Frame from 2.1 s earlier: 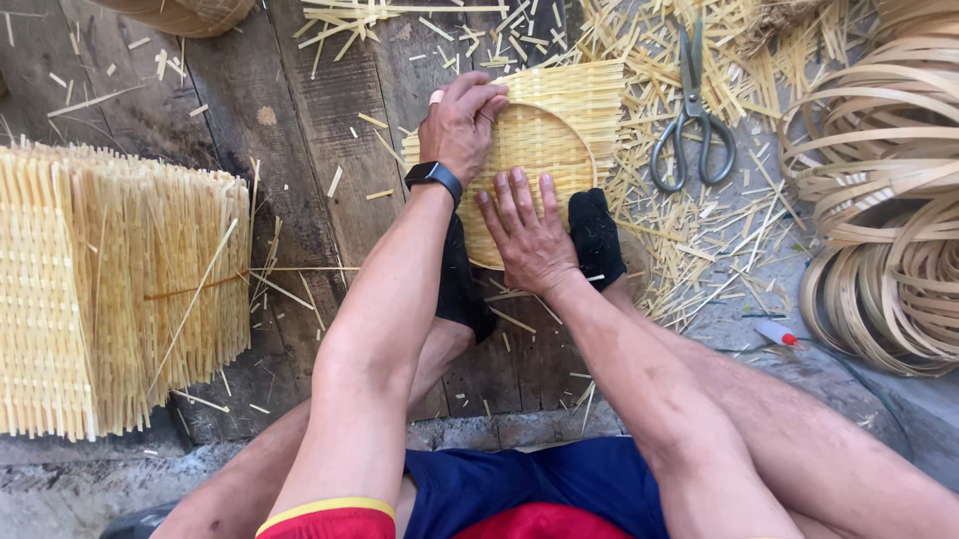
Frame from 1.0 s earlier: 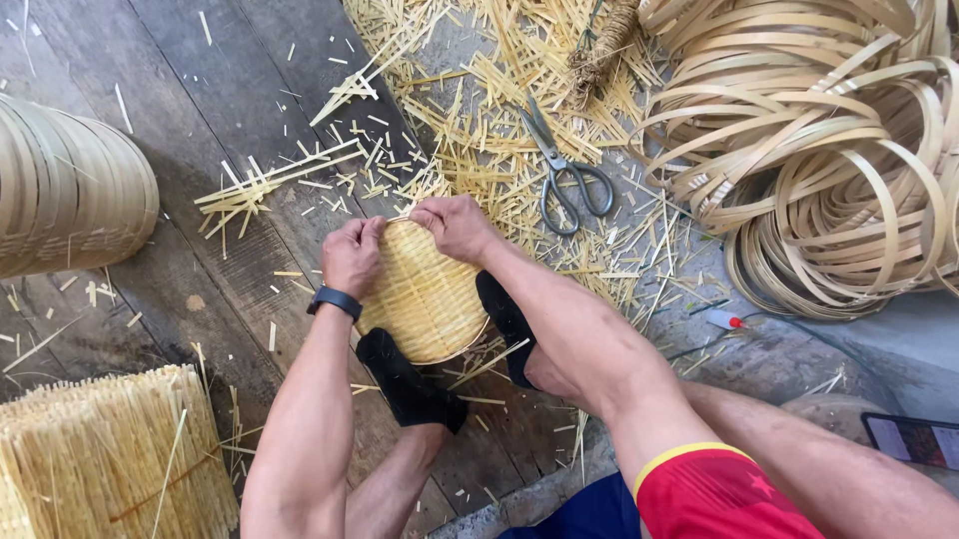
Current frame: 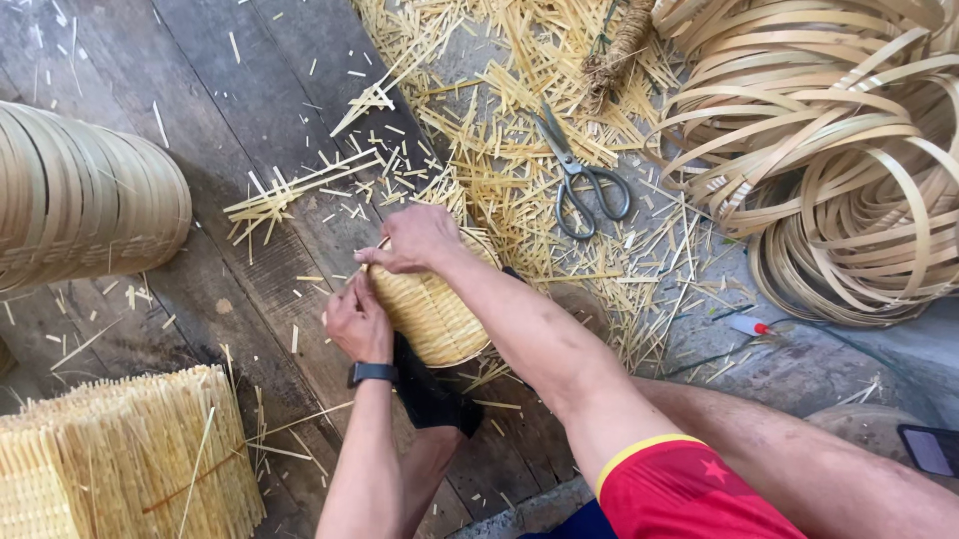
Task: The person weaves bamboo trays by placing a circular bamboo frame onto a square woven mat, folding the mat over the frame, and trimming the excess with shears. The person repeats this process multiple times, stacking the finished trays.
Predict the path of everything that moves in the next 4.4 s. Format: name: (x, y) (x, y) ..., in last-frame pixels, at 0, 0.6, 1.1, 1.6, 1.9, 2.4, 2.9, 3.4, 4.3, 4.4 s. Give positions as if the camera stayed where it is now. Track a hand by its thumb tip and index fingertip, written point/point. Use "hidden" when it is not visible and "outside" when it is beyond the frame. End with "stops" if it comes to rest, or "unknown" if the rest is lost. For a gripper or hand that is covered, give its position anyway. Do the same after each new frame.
round woven bamboo tray: (435, 296) (437, 298) (437, 303) (429, 301) (451, 299) (441, 325) (441, 325) (428, 323) (442, 321) (443, 318)
round wooden mold with handle: hidden hidden hidden hidden (431, 299) (440, 323) (440, 324) (428, 320) (443, 317) (445, 314)
large metal shears: (574, 169) (574, 169) (574, 169) (574, 169) (574, 169) (565, 181) (609, 246) (500, 306) (538, 246) (517, 247)
left hand: (359, 273)/(357, 277) (360, 301)/(360, 312) (360, 301)/(370, 310) (396, 278)/(371, 256) (439, 356)/(437, 350) (490, 347)/(428, 288) (480, 347)/(441, 286) (465, 332)/(406, 292) (490, 322)/(433, 282) (491, 326)/(439, 281)
right hand: (355, 257)/(392, 245) (357, 281)/(371, 265) (349, 303)/(373, 278) (617, 288)/(639, 264) (594, 258)/(610, 234) (577, 242)/(605, 210) (591, 275)/(604, 280) (489, 329)/(509, 337) (543, 254)/(561, 242) (541, 255)/(562, 236)

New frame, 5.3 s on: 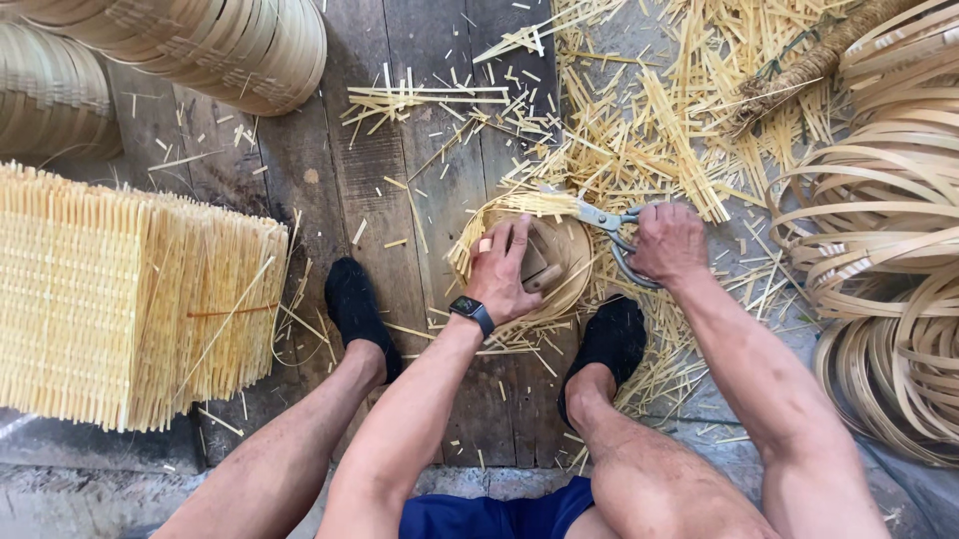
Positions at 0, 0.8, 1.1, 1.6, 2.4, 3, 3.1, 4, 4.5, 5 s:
round woven bamboo tray: (524, 260) (503, 260) (506, 260) (506, 253) (521, 262) (522, 262) (523, 263) (518, 265) (516, 261) (510, 260)
round wooden mold with handle: (526, 260) (504, 260) (507, 260) (506, 252) (521, 262) (522, 262) (523, 263) (520, 265) (517, 261) (510, 260)
large metal shears: (611, 223) (687, 266) (588, 282) (638, 295) (620, 240) (598, 224) (594, 220) (604, 223) (614, 224) (604, 219)
left hand: (541, 293)/(525, 212) (508, 306)/(524, 237) (509, 310)/(530, 243) (541, 282)/(503, 221) (535, 304)/(539, 234) (517, 311)/(550, 250) (516, 313)/(549, 250) (540, 307)/(544, 254) (545, 293)/(522, 223) (538, 299)/(530, 222)
right hand: (639, 235)/(654, 226) (656, 278)/(669, 294) (573, 270)/(590, 290) (626, 309)/(661, 295) (628, 248)/(649, 247) (620, 247)/(646, 217) (622, 249)/(646, 227) (634, 223)/(644, 220) (629, 225)/(644, 218) (626, 228)/(647, 216)

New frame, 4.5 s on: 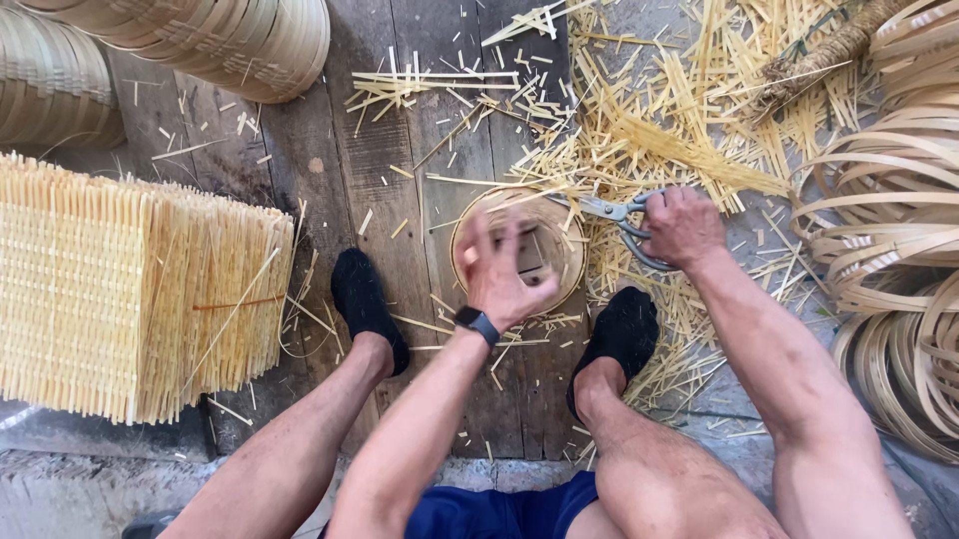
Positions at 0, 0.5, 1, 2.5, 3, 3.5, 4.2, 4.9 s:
round woven bamboo tray: (518, 252) (514, 251) (521, 257) (538, 252) (551, 222) (566, 201) (591, 170) (485, 220)
round wooden mold with handle: (520, 252) (513, 251) (522, 262) (536, 247) (549, 224) (560, 214) (584, 215) (633, 257)
large metal shears: (617, 213) (608, 208) (682, 173) (719, 172) stops
left hand: (548, 283)/(524, 213) (541, 289)/(533, 212) (524, 235)/(503, 192) (478, 253)/(482, 253) (513, 276)/(513, 269) (521, 271)/(500, 245) (527, 218)/(538, 196) (529, 243)/(494, 212)
right hand: (634, 214)/(650, 207) (631, 217)/(653, 205) (663, 214)/(703, 204) (598, 265)/(593, 265) (586, 261)/(586, 262) (601, 254)/(616, 239) (574, 259)/(616, 218) (677, 276)/(649, 240)

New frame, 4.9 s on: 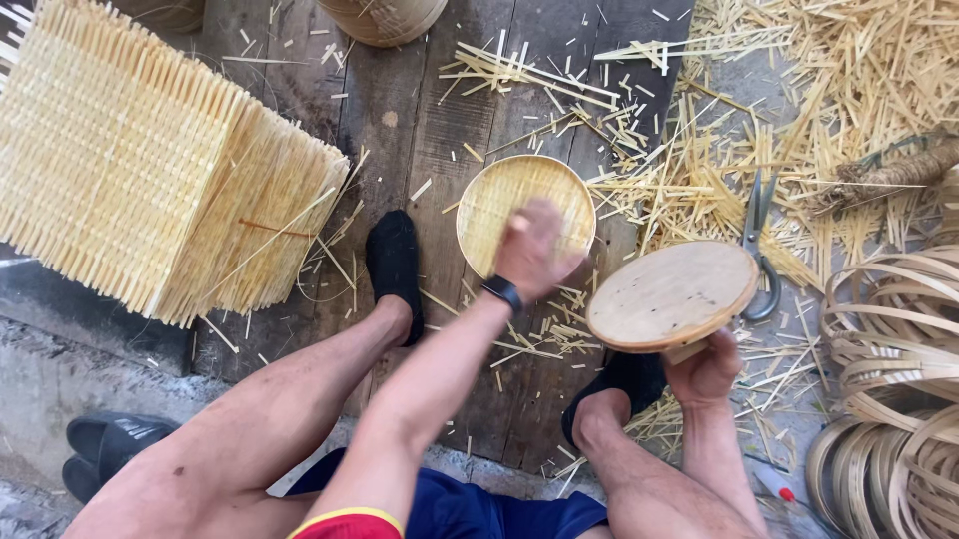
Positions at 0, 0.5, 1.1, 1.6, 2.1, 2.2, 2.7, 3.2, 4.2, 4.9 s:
round woven bamboo tray: (526, 219) (546, 139) (561, 6) hidden hidden hidden outside outside outside outside
round wooden mold with handle: (673, 296) (593, 268) (590, 274) (597, 270) (603, 269) (607, 263) (611, 247) stops
tall stack of bamboo trays: (382, 18) (382, 18) (382, 18) (382, 18) (382, 18) (382, 18) outside outside outside outside
bunch of bamboo offcuts: (512, 72) (512, 72) (512, 72) (512, 72) (512, 72) (512, 72) (512, 72) (512, 72) (556, 63) (548, 70)
left hand: (577, 252)/(552, 212) (536, 231)/(547, 211) (513, 128)/(542, 103) unknown
right hand: (720, 325)/(696, 286) (625, 300)/(616, 283) (631, 314)/(643, 288) (636, 312)/(623, 301) (644, 311)/(627, 311) (654, 309)/(645, 310) (701, 262)/(708, 235) (553, 52)/(569, 21) (567, 70)/(578, 39) (566, 69)/(577, 39)

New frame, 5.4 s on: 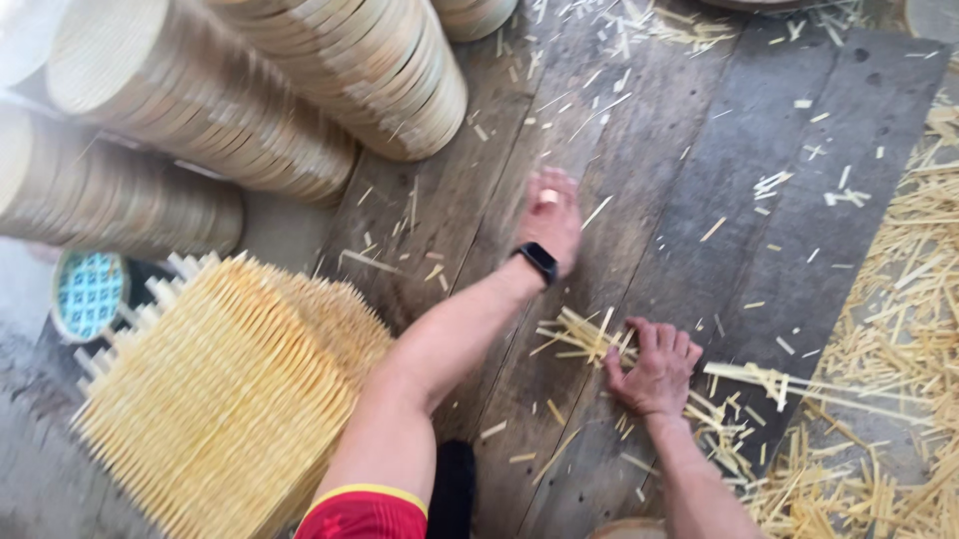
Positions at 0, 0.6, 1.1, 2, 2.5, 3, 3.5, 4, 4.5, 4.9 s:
round wooden mold with handle: (632, 532) (632, 532) outside hidden hidden hidden hidden hidden hidden hidden
bunch of bamboo offcuts: (599, 340) (816, 486) (794, 480) stops
square woven bamboo mat: (210, 404) (233, 367) (178, 362) (584, 517) (577, 508) outside stops
left hand: (553, 207)/(558, 176) (304, 485)/(248, 401) (156, 435)/(170, 429) (520, 508)/(497, 461) (507, 486)/(500, 454) (486, 439)/(459, 401) (479, 416)/(457, 385) (490, 422)/(466, 391) (524, 467)/(507, 431) (522, 475)/(510, 439)
right hand: (610, 349)/(628, 320) outside outside outside outside outside outside unknown

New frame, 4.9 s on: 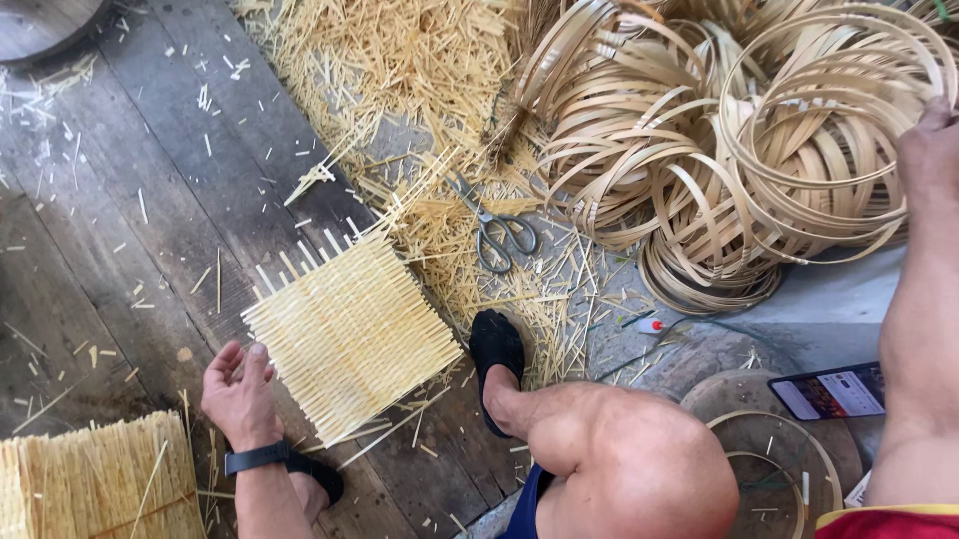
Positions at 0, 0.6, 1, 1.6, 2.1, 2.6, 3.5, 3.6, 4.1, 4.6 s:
bamboo hoop frame: (832, 112) (676, 124) (547, 134) (374, 263) (339, 311) (345, 310) (364, 337) stops
left hand: (259, 347)/(236, 344) (276, 328)/(255, 320) (359, 261)/(347, 244) (259, 286)/(287, 278) (236, 311)/(255, 339) (249, 321)/(263, 347) (312, 374)/(301, 372) (311, 374)/(302, 373) (314, 377)/(307, 379) (315, 377)/(309, 379)
right hand: (933, 96)/(926, 92) (854, 36)/(837, 41) (630, 58)/(619, 56) (394, 195)/(385, 191) (376, 217)/(389, 261) (387, 231)/(401, 266) (409, 301)/(402, 286) (409, 300)/(404, 288) (413, 301)/(413, 291) (416, 303)/(418, 289)

